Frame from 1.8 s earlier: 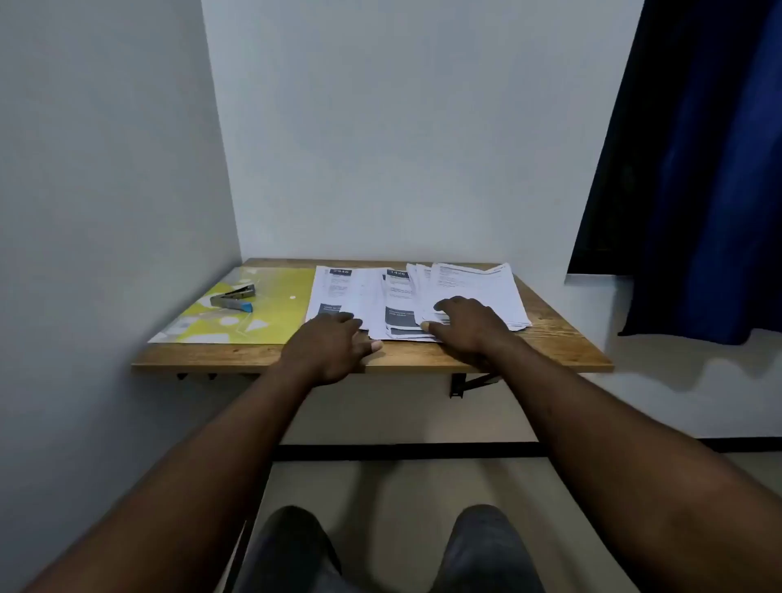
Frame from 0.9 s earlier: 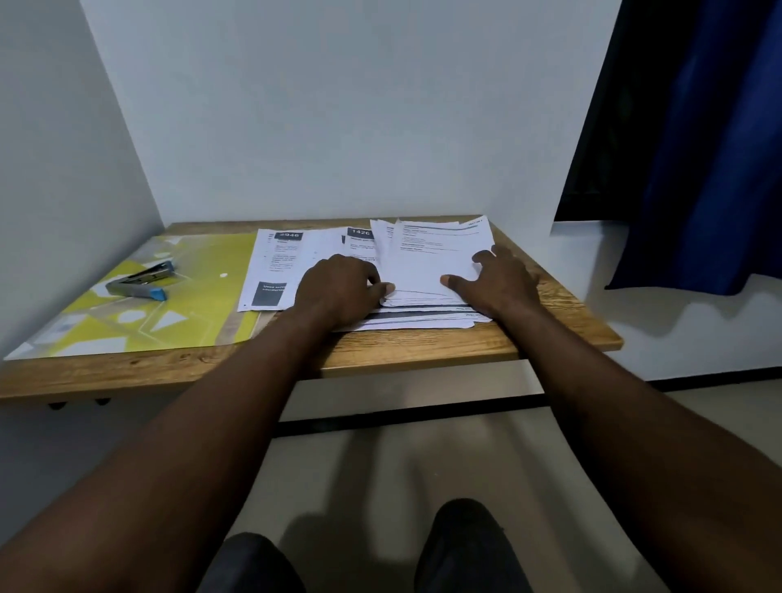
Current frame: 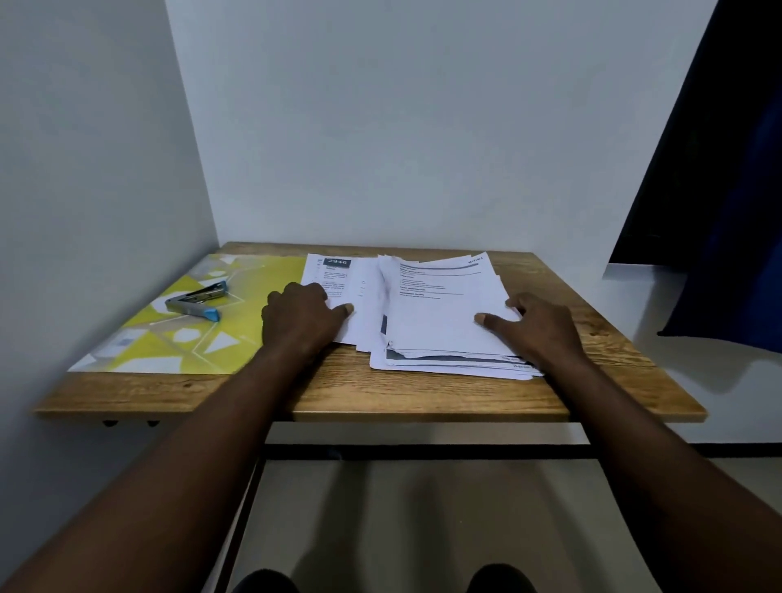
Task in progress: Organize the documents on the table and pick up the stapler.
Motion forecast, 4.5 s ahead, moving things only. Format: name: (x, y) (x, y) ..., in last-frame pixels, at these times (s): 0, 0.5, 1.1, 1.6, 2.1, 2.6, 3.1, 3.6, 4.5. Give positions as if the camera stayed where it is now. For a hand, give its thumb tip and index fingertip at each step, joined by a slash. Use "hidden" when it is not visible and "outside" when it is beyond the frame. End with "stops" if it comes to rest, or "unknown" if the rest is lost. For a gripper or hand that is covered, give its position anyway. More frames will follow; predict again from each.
stack of white printed papers: (422, 311) (434, 311) (432, 305) (441, 308) (421, 298) (417, 247) (420, 239) (409, 200) (417, 206)
left hand: (351, 304)/(323, 302) (349, 311)/(315, 278) (365, 306)/(326, 285) (387, 282)/(379, 288) (384, 275)/(380, 289) (377, 267)/(383, 248) (379, 257)/(378, 236) (370, 234)/(360, 221) (387, 230)/(379, 230)
right hand: (476, 312)/(506, 303) (492, 322)/(517, 316) (521, 319)/(527, 303) (499, 312)/(512, 308) (450, 305)/(464, 288) (458, 252)/(476, 250) (456, 254)/(460, 244) (437, 231)/(444, 222) (435, 237)/(442, 232)

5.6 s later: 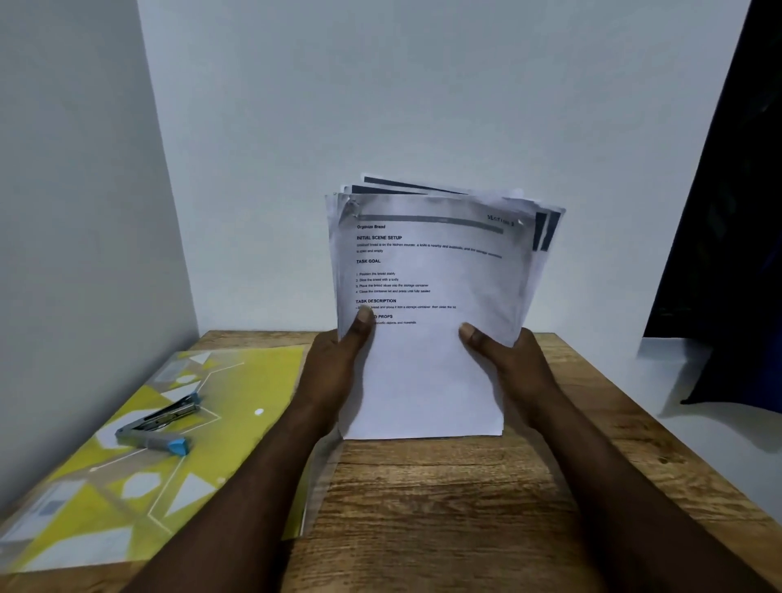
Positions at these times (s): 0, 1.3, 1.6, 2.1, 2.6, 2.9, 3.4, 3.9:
stack of white printed papers: (430, 312) (423, 311) (429, 311) (424, 314) (428, 307) (431, 293) (428, 301) (434, 308)
left hand: (368, 308)/(384, 325) (368, 308)/(381, 320) (374, 322)/(385, 319) (386, 351)/(387, 338) (393, 350)/(390, 359) (390, 343)/(382, 346) (400, 371)/(379, 362) (399, 364)/(382, 357)
right hand: (463, 323)/(466, 313) (453, 331)/(456, 320) (459, 331)/(462, 317) (452, 344)/(457, 333) (448, 345)/(454, 338) (453, 341)/(456, 332) (439, 355)/(447, 347) (451, 350)/(452, 340)

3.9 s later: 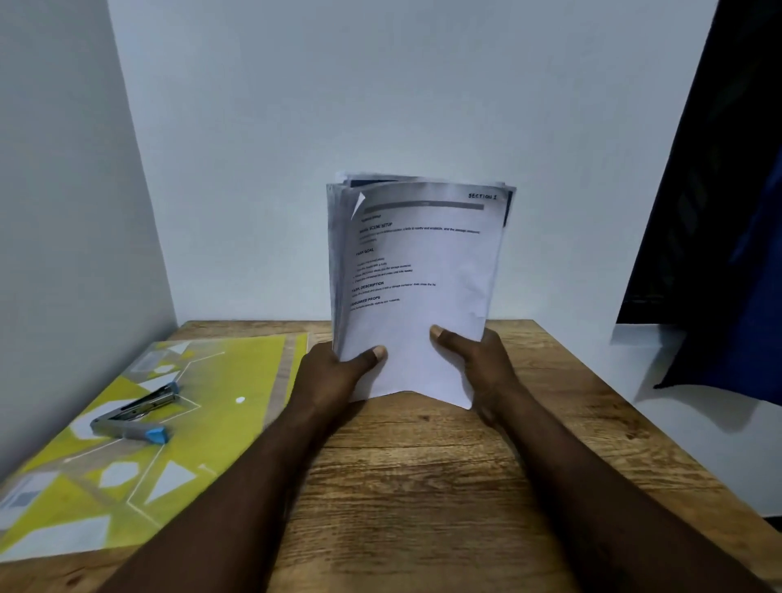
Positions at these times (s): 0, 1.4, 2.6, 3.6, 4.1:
stack of white printed papers: (415, 291) (425, 245) (403, 268) (421, 288) (394, 298)
left hand: (381, 345)/(365, 340) (403, 338)/(392, 303) (387, 358)/(381, 349) (386, 334)/(381, 352) (385, 326)/(390, 330)
right hand: (432, 332)/(434, 322) (434, 316)/(431, 314) (415, 358)/(415, 341) (439, 365)/(432, 334) (413, 367)/(399, 350)

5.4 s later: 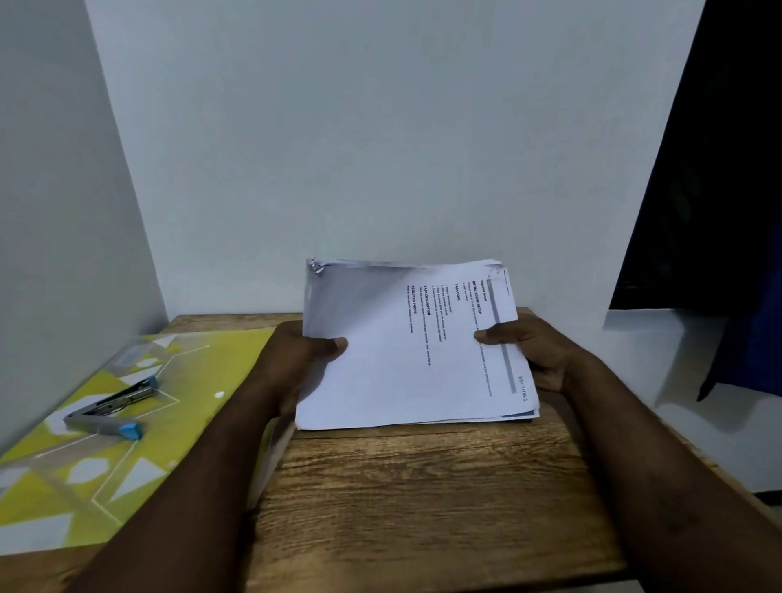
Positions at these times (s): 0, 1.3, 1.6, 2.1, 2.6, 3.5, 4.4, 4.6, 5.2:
stack of white printed papers: (413, 344) (408, 282) (402, 294) (405, 298) (387, 297) (409, 328) (393, 300) (392, 293) (406, 274)
left hand: (343, 348)/(344, 336) (355, 312)/(349, 325) (355, 318)/(345, 331) (349, 319)/(341, 327) (344, 324)/(339, 330) (322, 333)/(337, 335) (324, 326)/(336, 323) (332, 323)/(346, 319) (356, 346)/(362, 309)
right hand: (480, 340)/(466, 327) (455, 310)/(457, 307) (446, 317)/(448, 315) (439, 336)/(451, 326) (512, 278)/(469, 293) (443, 345)/(426, 330) (427, 340)/(423, 336) (433, 334)/(432, 322) (450, 326)/(447, 308)

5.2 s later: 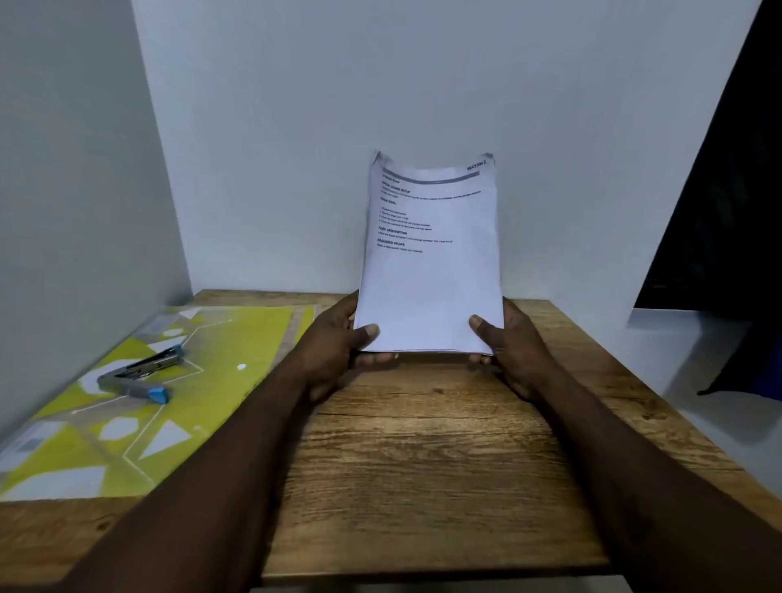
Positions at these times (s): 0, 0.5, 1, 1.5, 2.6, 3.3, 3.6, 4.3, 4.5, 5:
stack of white printed papers: (431, 259) (425, 258) (407, 293) (442, 365) (433, 401) (433, 401) (433, 401) (433, 401) (433, 401) (443, 396)
yellow patterned plastic folder: (174, 390) (174, 390) (174, 390) (174, 390) (177, 394) (211, 351) (209, 354) stops
left hand: (377, 328)/(385, 292) (369, 300)/(383, 301) (385, 322)/(384, 328) (399, 358)/(394, 369) (258, 418)/(240, 411) (276, 380)/(261, 378) (281, 369)/(266, 355) (302, 375)/(306, 359) (338, 366)/(341, 359) (373, 358)/(353, 359)
right hand: (471, 315)/(470, 296) (472, 313)/(470, 296) (459, 333)/(451, 323) (478, 356)/(468, 349) (328, 422)/(337, 384) (287, 408)/(280, 392) (318, 375)/(314, 367) (454, 373)/(453, 379) (480, 353)/(483, 358) (487, 358)/(507, 353)

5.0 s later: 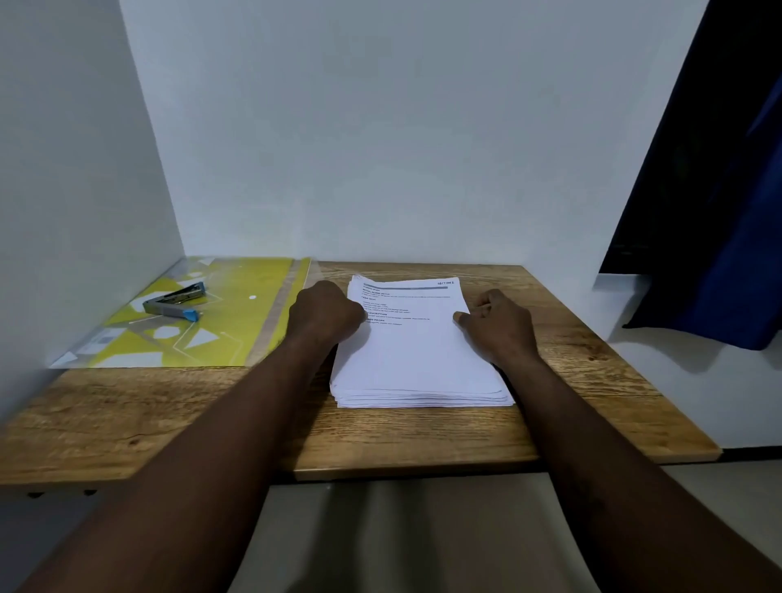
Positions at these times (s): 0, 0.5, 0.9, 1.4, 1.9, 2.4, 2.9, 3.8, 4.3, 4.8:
stack of white printed papers: (413, 337) (423, 339) (425, 337) (426, 325) (432, 317) (434, 317) (434, 315) (415, 323) (397, 332) (425, 327)
left hand: (356, 314)/(338, 314) (373, 322)/(354, 315) (372, 309)/(371, 306) (375, 315)/(369, 277) (375, 317)/(375, 288) (375, 297)/(363, 297) (380, 304)/(372, 291) (321, 296)/(315, 298) (311, 314)/(299, 317) (382, 310)/(377, 293)
right hand: (458, 312)/(476, 309) (461, 324)/(477, 316) (463, 324)/(477, 316) (461, 303)/(490, 296) (473, 314)/(465, 303) (487, 295)/(473, 298) (489, 294)/(477, 295) (479, 294)/(470, 299) stops

